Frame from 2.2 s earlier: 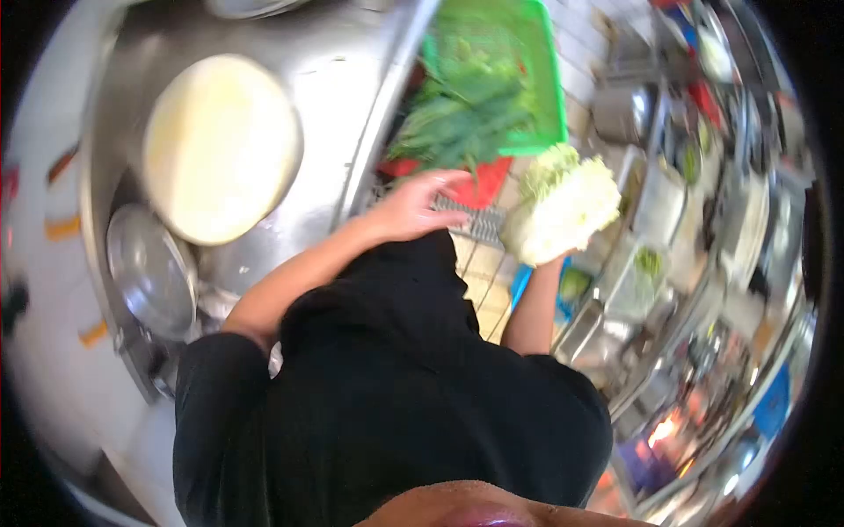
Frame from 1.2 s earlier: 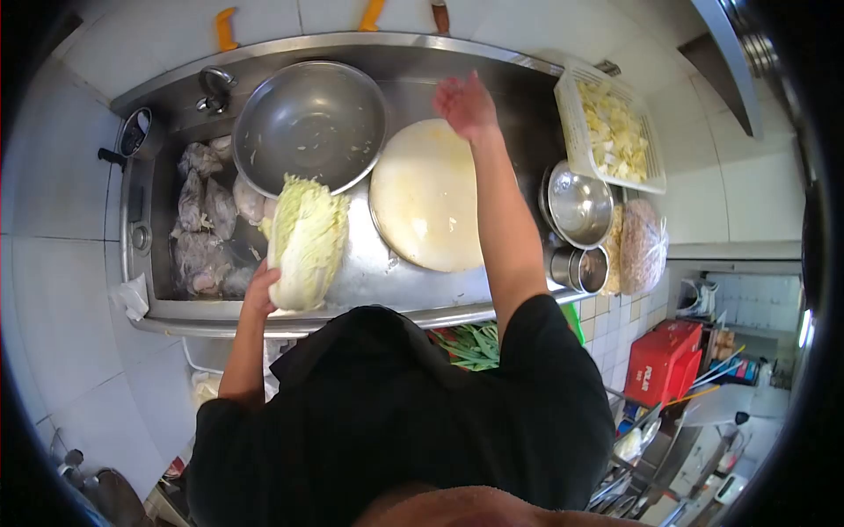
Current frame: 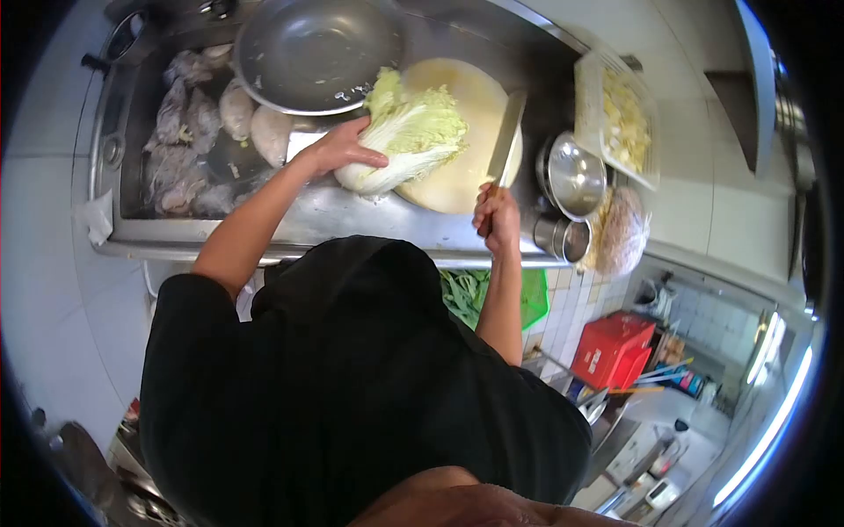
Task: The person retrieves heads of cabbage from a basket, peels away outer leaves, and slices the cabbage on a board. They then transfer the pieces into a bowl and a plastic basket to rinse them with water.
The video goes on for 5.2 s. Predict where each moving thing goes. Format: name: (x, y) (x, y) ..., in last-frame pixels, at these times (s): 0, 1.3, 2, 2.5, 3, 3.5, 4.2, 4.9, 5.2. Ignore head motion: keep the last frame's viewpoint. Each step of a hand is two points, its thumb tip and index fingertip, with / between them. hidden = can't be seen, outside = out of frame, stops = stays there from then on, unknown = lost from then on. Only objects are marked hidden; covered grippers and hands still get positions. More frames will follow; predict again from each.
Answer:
pale napa cabbage: (402, 136) (438, 144) (438, 144) (438, 144) (457, 159) (462, 162) (465, 154) (421, 147) (421, 147)
cleaver with wooden handle: (505, 148) (487, 191) (411, 154) (535, 170) (493, 223) (508, 188) (495, 240) (485, 225) (481, 215)
pale outer cabbage leaves: (385, 92) (448, 79) (215, 189) hidden hidden hidden hidden hidden hidden
left hand: (387, 163)/(386, 127) (415, 102)/(411, 89) (238, 185)/(219, 177) (275, 218)/(255, 190) (422, 181)/(458, 133) (448, 187)/(478, 144) (456, 177)/(474, 128) (356, 220)/(365, 212) (197, 282)/(187, 265)
right hand: (484, 204)/(484, 189) (455, 256)/(455, 250) (419, 226)/(416, 217) (484, 225)/(492, 216) (469, 266)/(473, 260) (501, 232)/(481, 227) (498, 281)/(478, 288) (492, 259)/(471, 273) (483, 249)/(469, 260)

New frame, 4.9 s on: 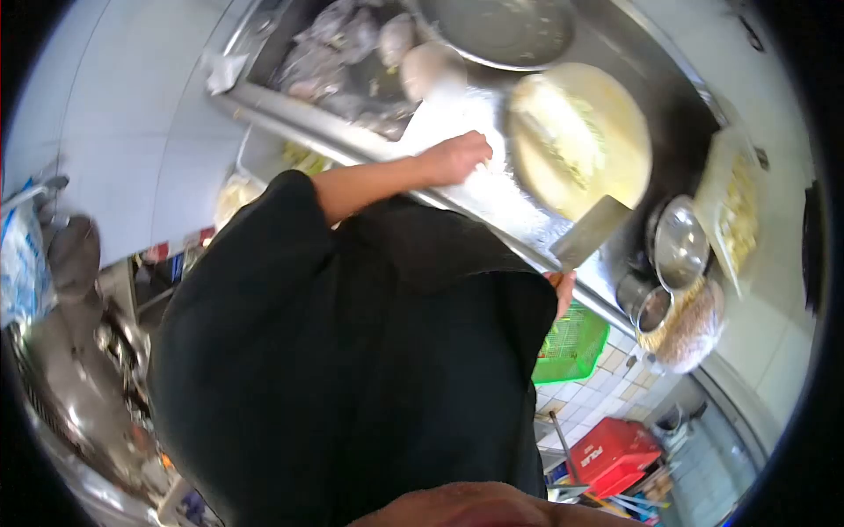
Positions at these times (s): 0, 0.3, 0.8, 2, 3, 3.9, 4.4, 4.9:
pale napa cabbage: (559, 126) (559, 126) (575, 139) (592, 136) (590, 138) (584, 132) stops
cleaver with wooden handle: (588, 235) (590, 222) (609, 216) (595, 209) (573, 200) (590, 141) (602, 145) (579, 116)
left hand: (473, 166)/(485, 162) (289, 158)/(289, 140) (552, 144)/(603, 112) (568, 148)/(609, 114) (556, 140)/(595, 103) (549, 132)/(574, 102) (542, 130)/(562, 93) (541, 122)/(561, 92)
right hand: (580, 273)/(554, 277) (577, 257)/(559, 262) (588, 255)/(567, 258) (584, 253)/(561, 256) (569, 243)/(545, 251) (577, 173)/(557, 182) (592, 197)/(567, 200) (566, 152)/(550, 160)

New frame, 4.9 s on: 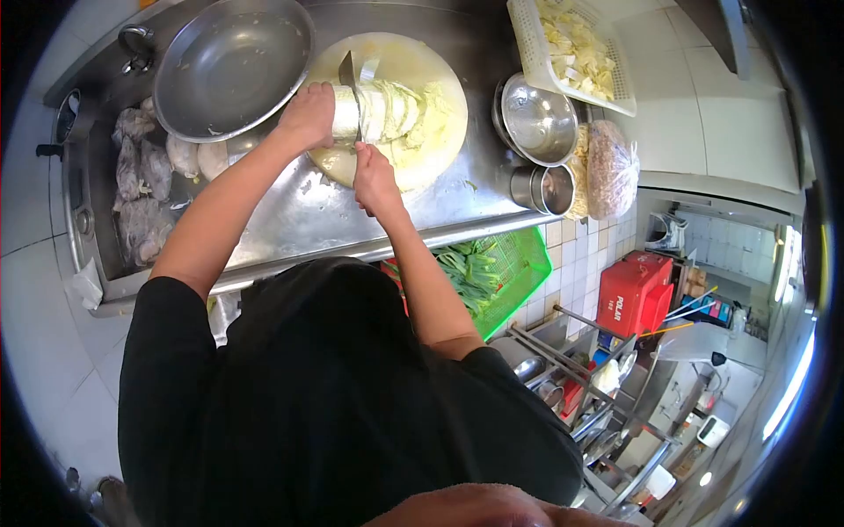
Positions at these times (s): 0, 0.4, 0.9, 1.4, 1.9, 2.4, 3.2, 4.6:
cleaver with wooden handle: (352, 103) (379, 184) (362, 139) (349, 151) (342, 147) (335, 135) (320, 118) (453, 187)
left hand: (324, 138)/(322, 96) (328, 125)/(322, 89) (321, 124)/(323, 104) (320, 125)/(320, 106) (317, 124)/(316, 108) (318, 124)/(316, 108) (320, 137)/(314, 118) (343, 194)/(321, 129)
right hand: (362, 145)/(357, 160) (406, 225)/(397, 249) (384, 192)/(376, 213) (361, 184)/(359, 194) (379, 199)/(372, 221) (370, 193)/(367, 208) (341, 162)/(338, 178) (445, 230)/(435, 245)

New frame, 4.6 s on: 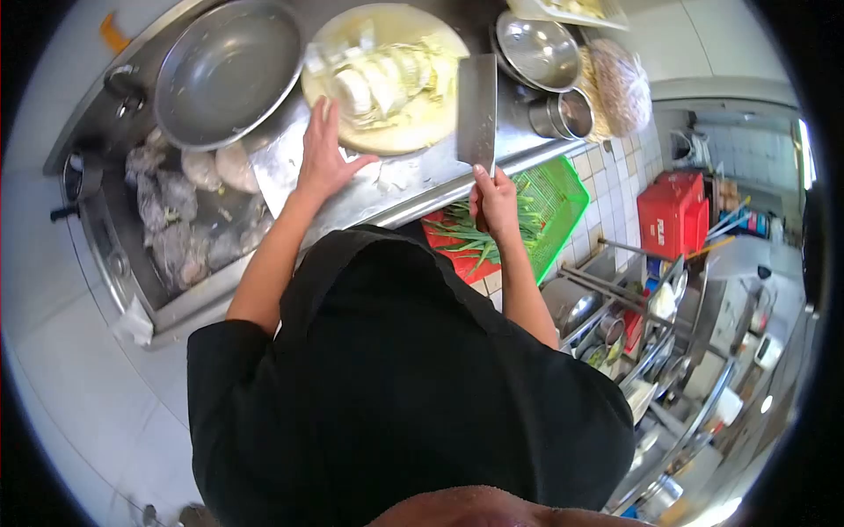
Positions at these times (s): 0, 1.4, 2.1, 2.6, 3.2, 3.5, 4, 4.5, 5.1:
pale napa cabbage: (385, 82) (265, 44) (232, 81) (232, 81) (232, 81) (232, 81) (232, 81) (232, 81) (229, 68)
cleaver with wooden handle: (477, 116) (502, 134) stops
left hand: (372, 156)/(335, 99) (268, 66)/(217, 32) (368, 143)/(348, 75) (371, 65)/(368, 59) (225, 69)/(203, 60) (373, 144)/(352, 124) (385, 188)/(386, 184) (250, 112)/(253, 98) (220, 89)/(213, 70)
right hand: (480, 166)/(474, 184) (287, 15)/(304, 21) (368, 108)/(366, 81) (370, 80)/(384, 66) (368, 38)/(386, 23) (352, 114)/(352, 106) (401, 172)/(405, 162) (253, 102)/(271, 82) (229, 78)/(243, 50)

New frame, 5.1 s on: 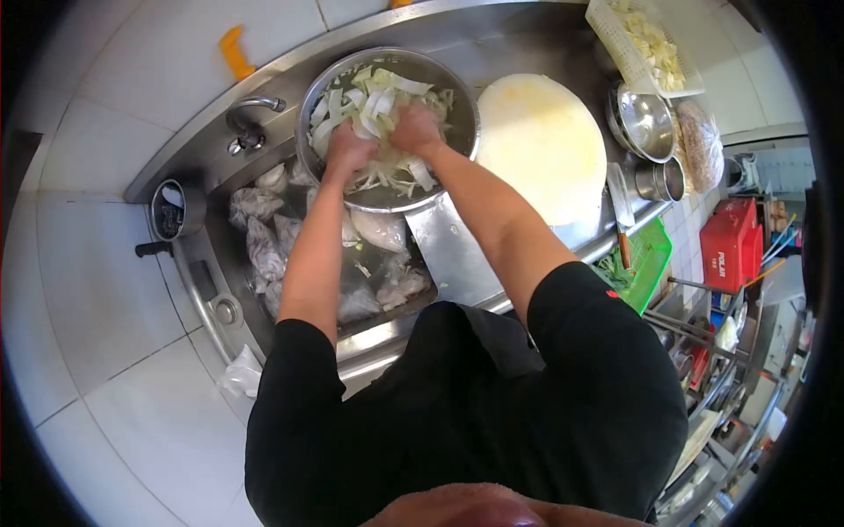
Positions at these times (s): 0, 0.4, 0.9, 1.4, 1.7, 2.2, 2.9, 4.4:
green leafy napa cabbage: hidden hidden hidden hidden (535, 446) (535, 446) (535, 446) (518, 428)
left hand: (379, 145)/(363, 121) (374, 108)/(342, 81) (399, 146)/(393, 121) (377, 112)/(367, 92) (350, 136)/(344, 118) (574, 293)/(576, 283) (526, 420)/(526, 415) (503, 421)/(502, 410)
right hand: (388, 133)/(399, 105) (380, 107)/(389, 70) (387, 140)/(400, 100) (407, 109)/(422, 66) (422, 138)/(423, 127) (599, 388)/(598, 379) (513, 453)/(509, 452) (516, 444)/(514, 446)

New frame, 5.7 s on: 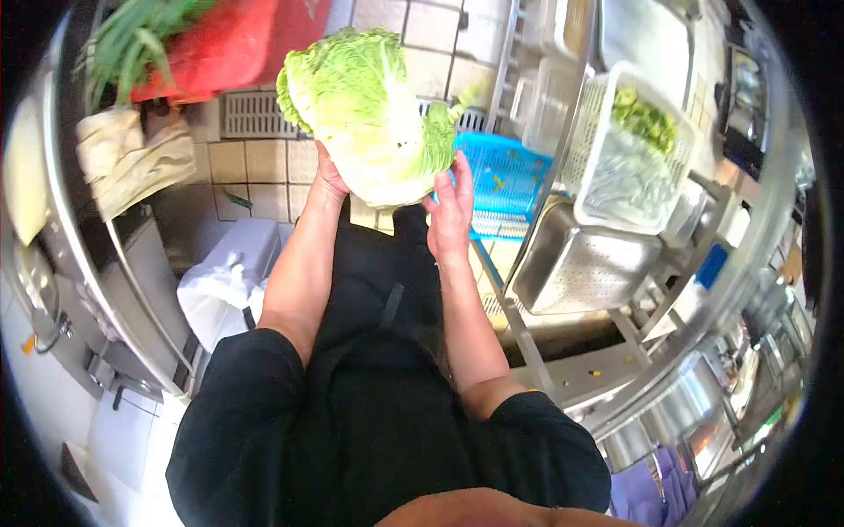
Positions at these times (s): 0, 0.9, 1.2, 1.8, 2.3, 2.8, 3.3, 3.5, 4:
green leafy napa cabbage: (367, 119) (65, 421) (139, 451) (218, 501) (233, 475) (228, 504) (176, 485) (165, 477) (156, 446)
bunch of green outer cabbage leaves: (446, 125) hidden (98, 416) (179, 441) (218, 468) (218, 468) (218, 468) (218, 468) hidden
outer cabbage leaf: hidden hidden hidden (206, 441) (217, 407) (190, 402) hidden hidden hidden
green cabbage leaf with white stem: hidden hidden hidden hidden hidden hidden hidden (167, 444) (211, 471)
left hand: (312, 125)/(366, 107) (96, 385)/(75, 319) (160, 423)/(132, 390) (229, 462)/(215, 459) (249, 442)/(229, 435) (251, 474)/(228, 458) (183, 454)/(199, 459) (178, 446)/(185, 450) (193, 453)/(193, 453)
right hand: (446, 173)/(452, 157) (60, 372)/(43, 340) (111, 382)/(117, 379) (184, 423)/(183, 400) (216, 418)/(227, 415) (200, 412)/(190, 393) (144, 434)/(167, 427) (135, 431)/(155, 420) (126, 405)/(143, 403)

